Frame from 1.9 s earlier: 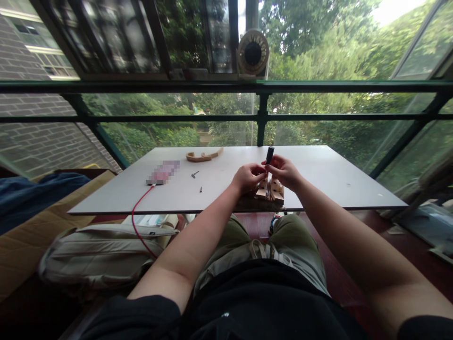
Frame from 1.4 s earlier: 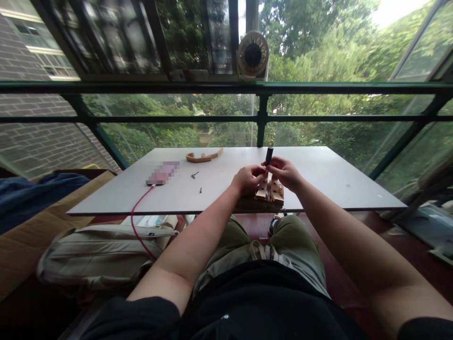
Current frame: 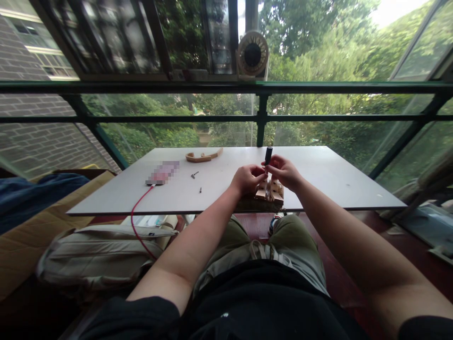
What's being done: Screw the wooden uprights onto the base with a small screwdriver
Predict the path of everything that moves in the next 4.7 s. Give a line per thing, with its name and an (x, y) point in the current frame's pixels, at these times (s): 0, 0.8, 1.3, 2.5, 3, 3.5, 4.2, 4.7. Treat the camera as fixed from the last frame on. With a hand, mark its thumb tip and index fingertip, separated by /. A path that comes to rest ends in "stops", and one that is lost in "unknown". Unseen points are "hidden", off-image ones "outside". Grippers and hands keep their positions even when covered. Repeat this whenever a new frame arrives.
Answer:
right hand: (265, 167)/(266, 165) (263, 167)/(265, 165) (261, 164)/(260, 162) (259, 158)/(258, 154) (261, 159)/(259, 156) (261, 159)/(261, 153) (263, 162)/(259, 158) (260, 163)/(263, 160)

